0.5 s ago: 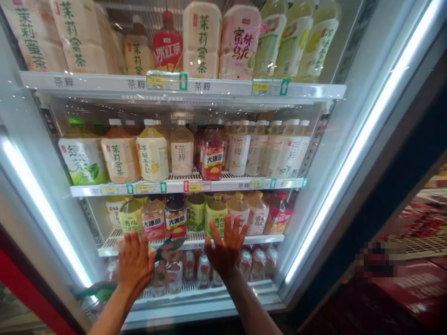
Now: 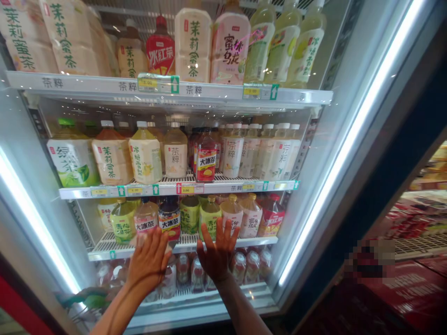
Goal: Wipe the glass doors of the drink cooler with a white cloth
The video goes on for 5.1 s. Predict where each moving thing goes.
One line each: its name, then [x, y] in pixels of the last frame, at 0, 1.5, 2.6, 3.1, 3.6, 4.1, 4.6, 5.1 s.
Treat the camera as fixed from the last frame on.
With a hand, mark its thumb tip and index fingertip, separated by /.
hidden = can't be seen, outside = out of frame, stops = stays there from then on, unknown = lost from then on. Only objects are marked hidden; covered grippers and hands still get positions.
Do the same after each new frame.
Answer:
white cloth: [154, 249] [183, 244] [235, 248] [178, 257] [159, 236] [178, 220] [218, 222] [227, 246]
left hand: [169, 245]/[168, 230] [186, 260]/[188, 252] [155, 242]/[150, 229] [152, 247]/[150, 232] [140, 248]/[129, 235] [140, 244]/[120, 231] [180, 259]/[178, 243] [194, 250]/[195, 231]
right hand: [201, 239]/[200, 223] [187, 282]/[190, 259] [217, 253]/[235, 235] [167, 270]/[174, 246] [146, 263]/[151, 239] [160, 255]/[168, 232] [197, 249]/[206, 230] [215, 256]/[228, 241]

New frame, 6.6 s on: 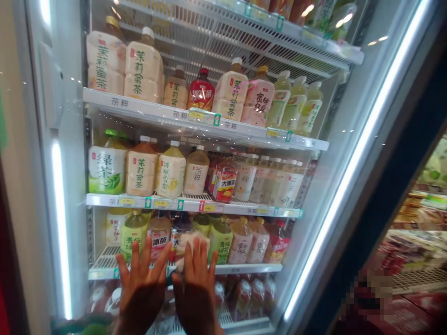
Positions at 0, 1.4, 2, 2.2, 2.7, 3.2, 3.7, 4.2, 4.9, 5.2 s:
white cloth: [193, 248] [208, 261] [233, 272] [252, 244] [251, 284] [240, 274] [206, 250] [174, 237] [185, 268] [202, 285]
left hand: [164, 269]/[169, 250] [183, 288]/[190, 268] [208, 292]/[213, 270] [214, 291]/[223, 272] [194, 278]/[213, 265] [186, 273]/[201, 258] [168, 271]/[181, 256] [140, 271]/[143, 253] [149, 276]/[153, 252] [175, 279]/[177, 258]
right hand: [174, 281]/[185, 255] [196, 282]/[207, 261] [220, 282]/[235, 263] [232, 270]/[248, 252] [237, 284]/[254, 265] [219, 286]/[236, 265] [190, 280]/[204, 254] [156, 277]/[166, 248] [177, 287]/[179, 266] [191, 292]/[197, 270]

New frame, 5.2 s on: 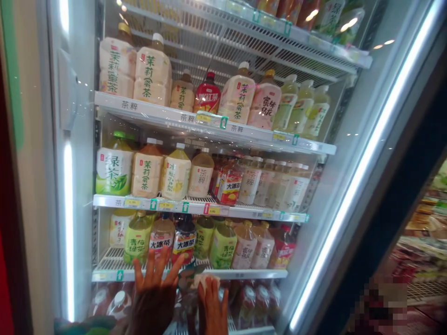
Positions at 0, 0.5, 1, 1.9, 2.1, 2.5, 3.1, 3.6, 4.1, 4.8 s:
white cloth: [207, 284] [234, 288] [218, 230] [185, 183] [182, 281] [224, 269] [245, 234] [224, 252] [192, 283] [186, 245]
left hand: [180, 278]/[183, 257] [204, 281]/[209, 262] [191, 272]/[197, 254] [137, 255]/[129, 235] [148, 255]/[142, 236] [189, 259]/[188, 241] [212, 272]/[214, 251] [196, 270]/[203, 250] [151, 283]/[157, 265] [148, 296]/[155, 276]
right hand: [196, 291]/[202, 269] [224, 290]/[234, 271] [204, 259]/[209, 236] [167, 233]/[165, 203] [189, 298]/[174, 275] [219, 281]/[214, 260] [223, 269]/[235, 250] [207, 275]/[217, 254] [181, 301]/[187, 276] [163, 285]/[180, 259]

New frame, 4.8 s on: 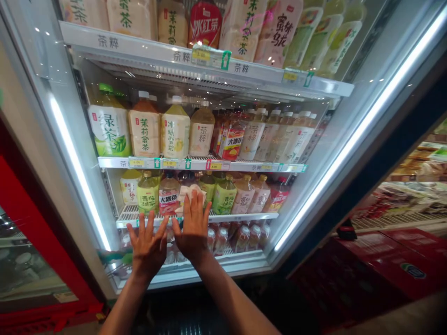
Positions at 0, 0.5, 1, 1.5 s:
white cloth: [191, 197] [209, 206] [231, 227] [213, 229]
left hand: [164, 236]/[168, 220] [190, 236]/[196, 221] [207, 232]/[214, 217] [188, 228]/[193, 212]
right hand: [175, 228]/[187, 207] [199, 229]/[207, 212] [220, 235]/[229, 220] [204, 236]/[210, 219]

